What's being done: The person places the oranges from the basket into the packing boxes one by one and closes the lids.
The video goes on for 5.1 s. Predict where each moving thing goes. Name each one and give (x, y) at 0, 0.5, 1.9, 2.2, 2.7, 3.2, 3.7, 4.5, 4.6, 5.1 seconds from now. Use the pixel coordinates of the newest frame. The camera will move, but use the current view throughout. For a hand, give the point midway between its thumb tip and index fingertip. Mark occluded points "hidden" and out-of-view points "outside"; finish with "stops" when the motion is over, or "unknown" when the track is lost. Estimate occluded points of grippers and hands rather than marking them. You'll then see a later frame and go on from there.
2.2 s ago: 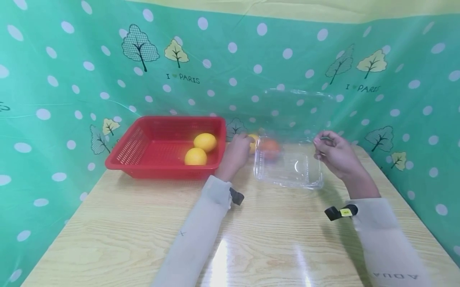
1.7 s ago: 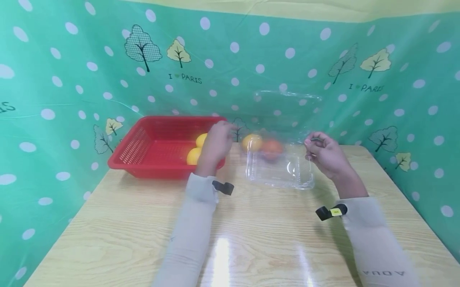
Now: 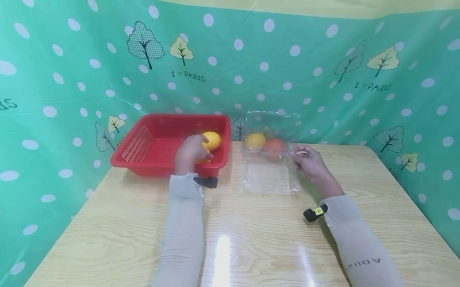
yellow-orange citrus fruit: (204, 155) (204, 153) (204, 142) (213, 134) (238, 141) (264, 163) (265, 172) stops
left hand: (206, 150) (205, 154) (204, 145) (216, 134) (242, 143) (267, 164) (269, 173) (267, 178) (268, 177) (272, 168)

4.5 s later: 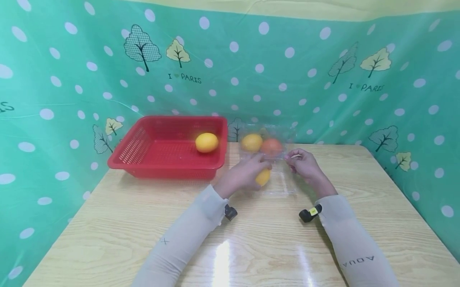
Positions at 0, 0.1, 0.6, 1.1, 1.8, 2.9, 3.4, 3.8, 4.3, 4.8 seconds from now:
left hand: (264, 178) (264, 177) (268, 168) (259, 164) (224, 144) (211, 142) (208, 146) (207, 152) (205, 149) (209, 142)

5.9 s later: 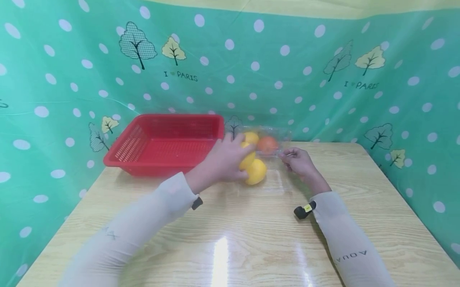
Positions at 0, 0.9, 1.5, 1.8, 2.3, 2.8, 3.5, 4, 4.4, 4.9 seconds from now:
yellow-orange citrus fruit: (246, 154) (279, 170) (283, 170) (283, 170) (281, 173) (280, 176) (279, 177) (274, 179) stops
left hand: (250, 160) (286, 177) (288, 175) (288, 174) (288, 176) (287, 179) (287, 180) (282, 168) (266, 138) (248, 120)

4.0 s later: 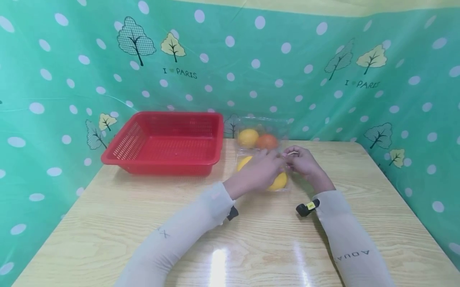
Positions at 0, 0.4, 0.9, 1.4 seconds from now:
left hand: (283, 167) (266, 137) (248, 119) (243, 119)

